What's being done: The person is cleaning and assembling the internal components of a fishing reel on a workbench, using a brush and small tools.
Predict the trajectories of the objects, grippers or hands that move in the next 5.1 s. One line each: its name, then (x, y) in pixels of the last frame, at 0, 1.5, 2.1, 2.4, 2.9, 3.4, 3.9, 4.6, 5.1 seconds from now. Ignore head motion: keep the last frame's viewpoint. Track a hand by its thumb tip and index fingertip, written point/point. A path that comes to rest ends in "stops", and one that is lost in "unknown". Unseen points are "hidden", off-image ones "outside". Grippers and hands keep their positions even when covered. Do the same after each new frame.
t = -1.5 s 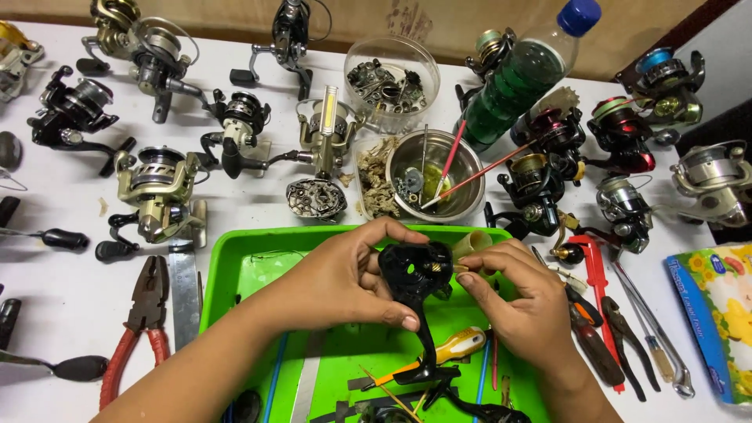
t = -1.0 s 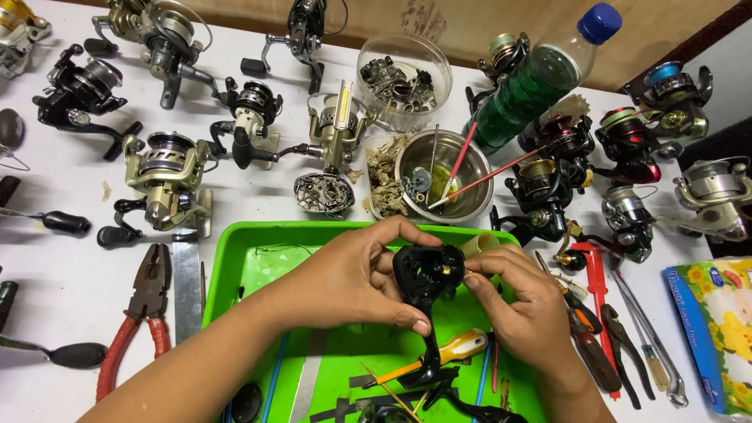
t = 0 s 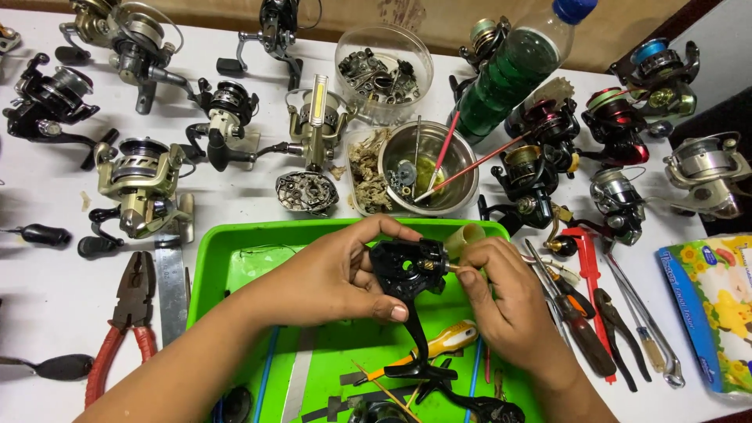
black fishing reel body: (405, 271) (404, 276) (407, 276) (405, 277) (407, 280) (406, 272) (407, 275) (371, 227) (373, 225)
left hand: (404, 317)/(419, 245) (403, 321)/(416, 249) (408, 315)/(420, 249) (408, 318)/(423, 253) (410, 322)/(424, 258) (407, 309)/(419, 246) (408, 313)/(422, 252) (390, 264)/(369, 180) (353, 214)/(386, 171)
right hand: (465, 270)/(462, 277) (468, 278)/(463, 288) (450, 280)/(456, 272) (447, 282)/(453, 273) (449, 285)/(454, 279) (461, 278)/(463, 269) (468, 277)/(471, 282) (440, 290)/(432, 256) (460, 208)/(439, 173)

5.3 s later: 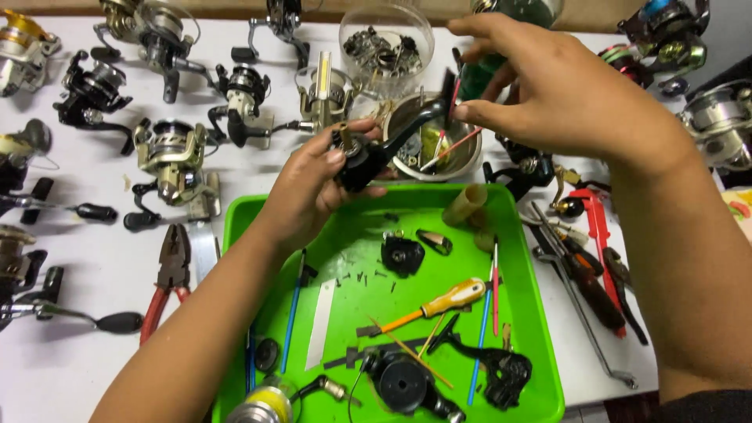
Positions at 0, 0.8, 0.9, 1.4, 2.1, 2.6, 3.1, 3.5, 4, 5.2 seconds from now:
black fishing reel body: (367, 162) (337, 110) (338, 110) (340, 121) (349, 135) (347, 135) (339, 137) (295, 235) (300, 253) (303, 233)
small cream plastic bushing: hidden hidden hidden hidden hidden (417, 129) hidden hidden hidden (437, 134)
left hand: (345, 155)/(370, 127) (331, 141)/(329, 105) (333, 145)/(331, 108) (347, 158)/(337, 116) (362, 174)/(349, 127) (360, 170)/(347, 127) (367, 167)/(349, 119) (323, 263)/(307, 219) (323, 277)/(296, 247) (276, 227)/(261, 191)
right hand: (465, 118)/(449, 37) (424, 131)/(414, 126) (414, 138)/(409, 131) (418, 134)/(419, 137) (418, 150)/(421, 147) (422, 132)/(420, 127) (425, 138)/(425, 129) (425, 131)/(430, 122) (419, 137)/(426, 129) (427, 143)/(432, 140)

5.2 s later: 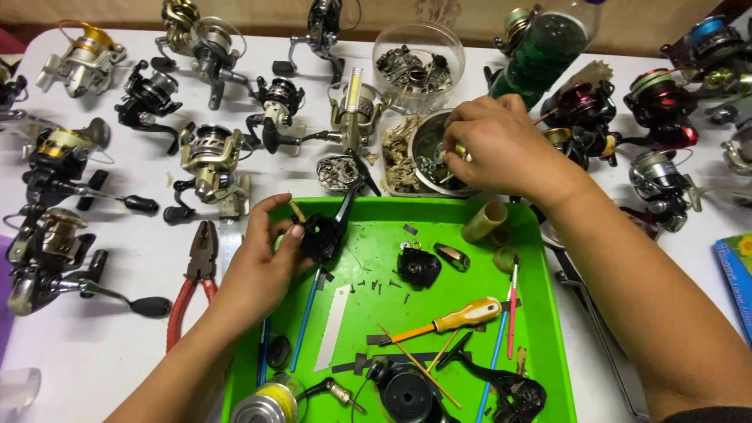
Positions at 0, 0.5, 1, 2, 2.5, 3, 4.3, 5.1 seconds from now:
small cream plastic bushing: (461, 150) (442, 149) (458, 129) (450, 96) (447, 88) (438, 95) (439, 109) (441, 112)
crumpled stained tissue: hidden hidden hidden (435, 132) (450, 134) (451, 149) (433, 153) (424, 155)
left hand: (298, 230)/(287, 195) (317, 261)/(271, 206) (389, 112)/(398, 108) (433, 95)/(434, 100) (447, 91)/(448, 94) (434, 94)/(435, 96) (430, 108)/(438, 89) (428, 107)/(429, 98)
right hand: (450, 159)/(456, 156) (446, 151)/(452, 149) (464, 135)/(469, 131) (459, 101)/(453, 92) (459, 89)/(454, 76) (451, 103)/(445, 91) (444, 119)/(447, 80) (452, 117)/(451, 104)

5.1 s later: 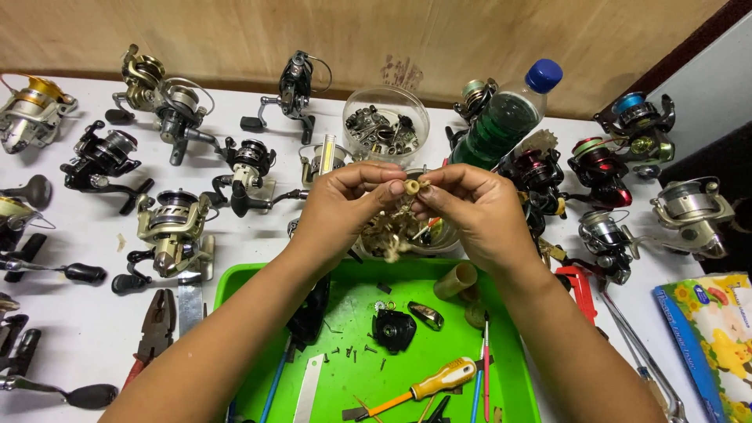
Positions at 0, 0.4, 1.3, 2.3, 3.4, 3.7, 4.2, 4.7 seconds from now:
small cream plastic bushing: (412, 187) (410, 189) (408, 184) (412, 195) (395, 188) (398, 191) (402, 205) (397, 205)
crumpled stained tissue: (397, 227) (400, 226) (402, 222) (394, 241) (398, 219) (400, 218) (412, 224) (411, 226)
left hand: (401, 184)/(401, 173) (402, 182)/(396, 170) (401, 188)/(402, 168) (408, 194)/(413, 190) (395, 197)/(390, 170) (399, 209)/(395, 173) (397, 216)/(393, 174) (390, 207)/(384, 165)
right hand: (423, 192)/(421, 179) (417, 199)/(417, 182) (415, 191)/(410, 182) (417, 206)/(416, 201) (405, 203)/(398, 189) (414, 196)/(405, 183) (414, 205)/(404, 188) (412, 204)/(398, 186)

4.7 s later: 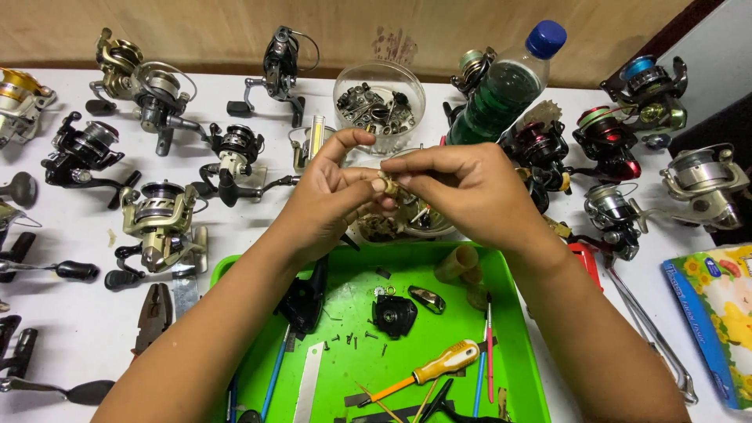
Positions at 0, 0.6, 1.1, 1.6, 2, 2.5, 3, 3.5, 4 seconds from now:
small cream plastic bushing: (388, 184) (386, 164) (377, 149) (379, 157) (380, 156) (355, 135) (343, 136) (368, 147) (385, 168)
crumpled stained tissue: (402, 207) (394, 191) (392, 155) (383, 183) (387, 175) (375, 172) (368, 225) stops
left hand: (381, 188)/(374, 143) (382, 171)/(386, 151) (370, 160)/(380, 134) (380, 164)/(383, 143) (383, 164)/(384, 142) (359, 147)/(366, 122) (354, 144)/(347, 119) (364, 151)/(369, 138) (374, 177)/(382, 176)
right hand: (402, 183)/(387, 164) (397, 172)/(391, 160) (405, 146)/(406, 123) (386, 161)/(384, 144) (401, 149)/(399, 135) (390, 145)/(390, 125) (367, 166)/(352, 148) (373, 160)/(368, 153) (392, 170)/(391, 156)

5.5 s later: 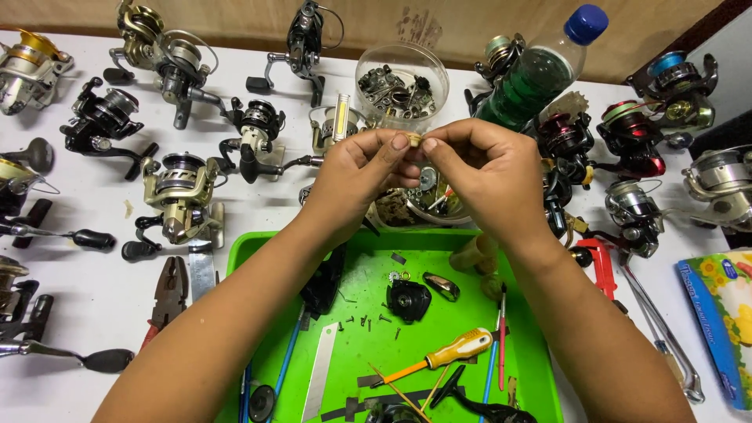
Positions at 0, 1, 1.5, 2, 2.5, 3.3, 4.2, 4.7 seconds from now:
small cream plastic bushing: (414, 140) (421, 149) (423, 154) (415, 149) (432, 201) (431, 201) (431, 180) (439, 181)
long wooden skewer: (404, 397) (404, 397) (404, 397) (404, 397) (404, 397) hidden (632, 264) (587, 188)
left hand: (406, 139)/(420, 139) (415, 151)/(421, 138) (418, 162)/(417, 144) (414, 162)/(415, 141) (438, 209)/(435, 192) (436, 206)/(436, 193) (433, 194)/(432, 176) (440, 199)/(438, 175)
right hand: (431, 140)/(424, 136) (438, 149)/(431, 148) (440, 149)/(435, 149) (441, 170)/(445, 146) (467, 335)/(450, 310) (421, 389)/(427, 397) (544, 244)/(550, 229) (503, 195)/(531, 185)

